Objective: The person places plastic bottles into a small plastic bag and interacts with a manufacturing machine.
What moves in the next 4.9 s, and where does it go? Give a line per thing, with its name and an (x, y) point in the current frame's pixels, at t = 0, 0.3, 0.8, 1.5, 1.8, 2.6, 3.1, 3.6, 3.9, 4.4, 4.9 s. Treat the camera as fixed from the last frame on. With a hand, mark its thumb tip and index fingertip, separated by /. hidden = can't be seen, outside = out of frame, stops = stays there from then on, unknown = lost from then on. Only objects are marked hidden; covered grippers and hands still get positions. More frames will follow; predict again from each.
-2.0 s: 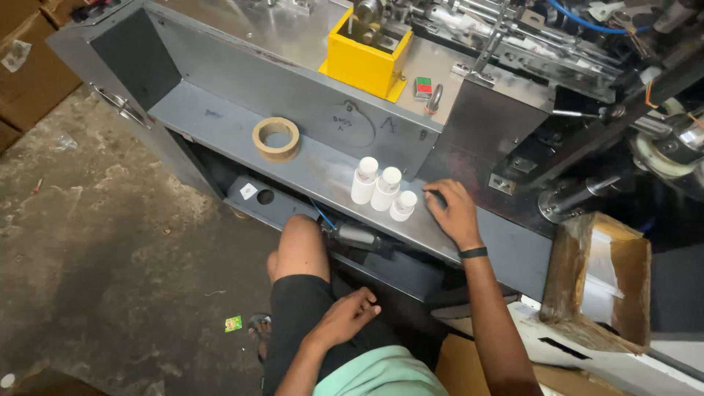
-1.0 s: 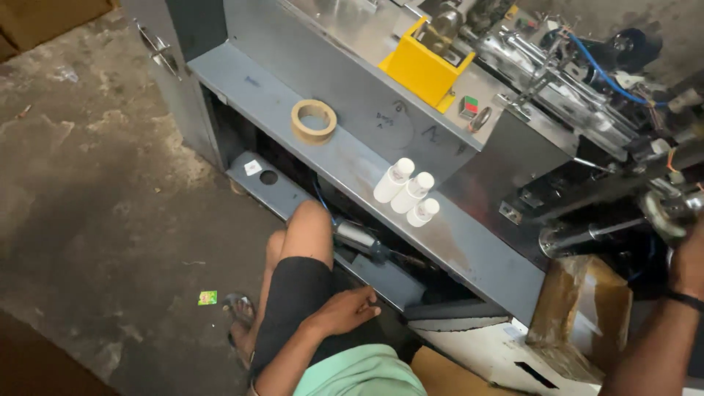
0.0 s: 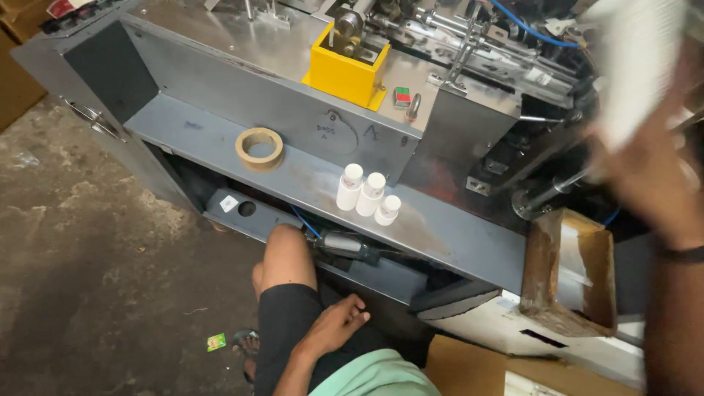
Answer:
white paper cup stack: hidden (446, 167) (424, 141) (444, 134) (414, 174) (403, 180) (418, 168) (440, 161) (419, 208) (409, 207) (413, 206)

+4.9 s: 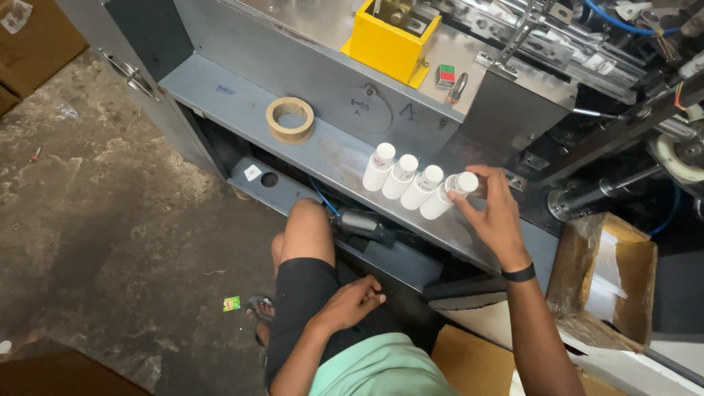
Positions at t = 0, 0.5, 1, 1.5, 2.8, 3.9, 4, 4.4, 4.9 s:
clear plastic bag: hidden hidden hidden hidden hidden hidden hidden (610, 247) (405, 245)
left hand: (383, 298)/(377, 290) (382, 299)/(377, 292) (381, 298)/(375, 290) (382, 296)/(376, 289) (382, 299)/(376, 291) (381, 300)/(376, 292) (380, 300)/(375, 292) (382, 298)/(375, 291) (389, 259)/(400, 266)
right hand: (451, 195)/(470, 170) (469, 183)/(496, 161) (470, 177)/(482, 159) (508, 185)/(491, 169) (593, 248)/(600, 248) (598, 254)/(600, 250) (600, 252)/(604, 249) (637, 231)/(640, 238) (381, 304)/(379, 284)

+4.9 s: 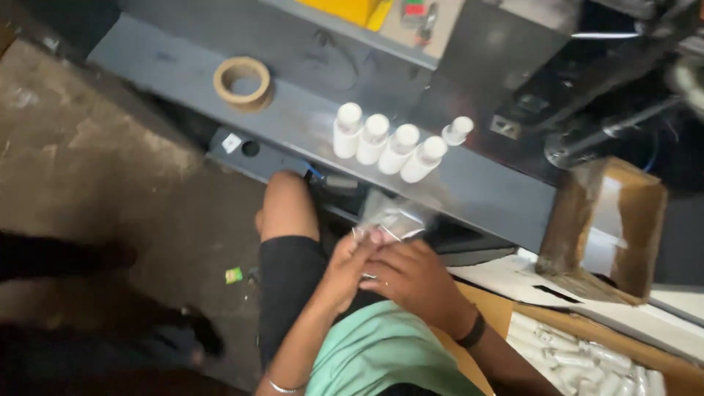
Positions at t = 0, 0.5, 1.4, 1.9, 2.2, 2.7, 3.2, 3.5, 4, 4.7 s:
white paper cup stack: (424, 160) (424, 160) (424, 160) (424, 160) (424, 160) (433, 154) (447, 250) (398, 254) (403, 253) hidden
clear plastic bag: (391, 220) (366, 236) (376, 262) (342, 267) (337, 244) (430, 162) (449, 252) (396, 249) (401, 255) hidden
clear plastic bag: hidden hidden hidden hidden hidden hidden hidden hidden (456, 232) (375, 225)
left hand: (375, 237)/(389, 242) (375, 278)/(379, 269) (347, 269)/(346, 282) (364, 288)/(348, 294) (344, 257)/(341, 258) (414, 197)/(427, 175) (391, 242)/(394, 226) (389, 245)/(398, 225) (378, 250)/(390, 243) (360, 254)/(361, 255)
right hand: (368, 287)/(364, 267) (375, 244)/(380, 208) (344, 296)/(348, 268) (359, 300)/(362, 285) (373, 277)/(372, 285) (446, 163)/(441, 146) (387, 285)/(387, 277) (392, 220)/(386, 211) (422, 262)/(420, 209) (410, 236)/(424, 226)

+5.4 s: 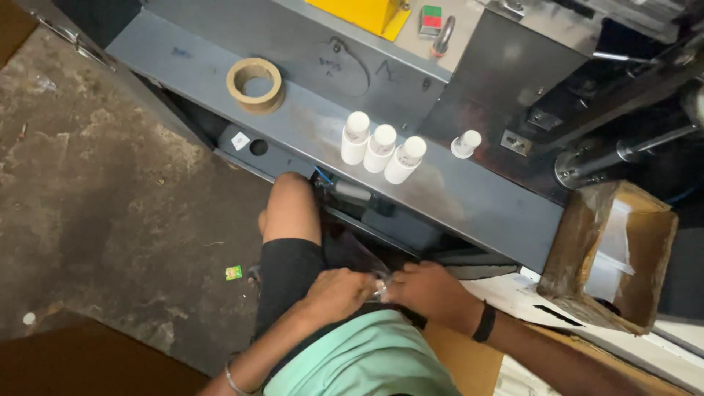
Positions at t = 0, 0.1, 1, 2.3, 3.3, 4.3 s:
white paper cup stack: (405, 161) (405, 161) (446, 266) hidden hidden hidden
clear plastic bag: (363, 264) (381, 247) (449, 267) hidden hidden hidden
clear plastic bag: hidden hidden hidden (598, 245) (365, 256) (392, 150)
left hand: (377, 283)/(381, 282) (381, 264)/(380, 260) (386, 254)/(394, 240) (477, 297)/(477, 285) (378, 283)/(368, 280) (383, 193)/(394, 173)
right hand: (394, 299)/(385, 295) (402, 269)/(396, 261) (364, 280)/(368, 272) (591, 258)/(599, 253) (376, 301)/(386, 276) (407, 168)/(409, 156)

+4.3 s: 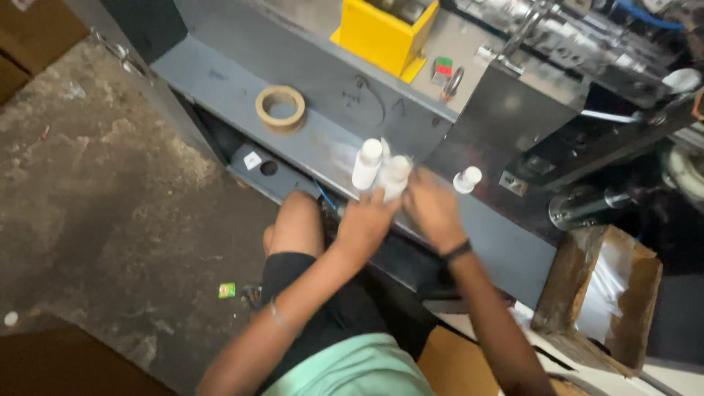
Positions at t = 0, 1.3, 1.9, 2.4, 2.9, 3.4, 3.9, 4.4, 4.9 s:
white paper cup stack: (393, 179) (252, 230) hidden hidden hidden hidden hidden hidden hidden
white paper cup stack: hidden hidden hidden hidden (439, 193) (473, 164) (390, 184) (388, 183) (384, 182)
clear plastic bag: (394, 179) (253, 230) hidden hidden hidden hidden hidden hidden hidden
left hand: (383, 218)/(394, 200) (221, 228)/(241, 218) (379, 283)/(374, 274) (368, 300)/(362, 291) (365, 300)/(360, 291) (362, 300)/(356, 291) (362, 301)/(356, 292) stops

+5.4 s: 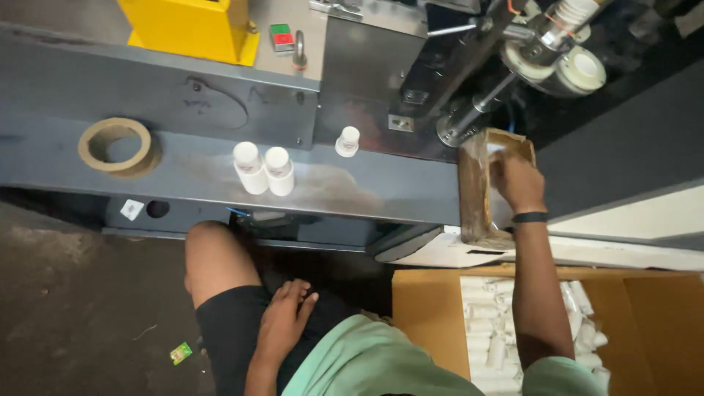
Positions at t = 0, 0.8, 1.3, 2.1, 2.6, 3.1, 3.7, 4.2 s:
white paper cup stack: (279, 172) (279, 172) (279, 172) (279, 172) (279, 172) (287, 179) (383, 254) (307, 332)
clear plastic bag: hidden (353, 224) (311, 266) (257, 314) (273, 288) (287, 179) (385, 253) (305, 327)
left hand: (314, 297)/(306, 290) (337, 290)/(310, 249) (285, 301)/(288, 295) (277, 296)/(272, 321) (302, 305)/(309, 310) (294, 216)/(290, 195) (305, 276)/(308, 257) (303, 273)/(297, 259)
right hand: (493, 156)/(495, 155) (358, 261)/(349, 255) (341, 217)/(347, 213) (287, 297)/(293, 296) (307, 323)/(306, 318) (306, 173)/(309, 171) (289, 276)/(288, 265) (301, 292)/(289, 258)

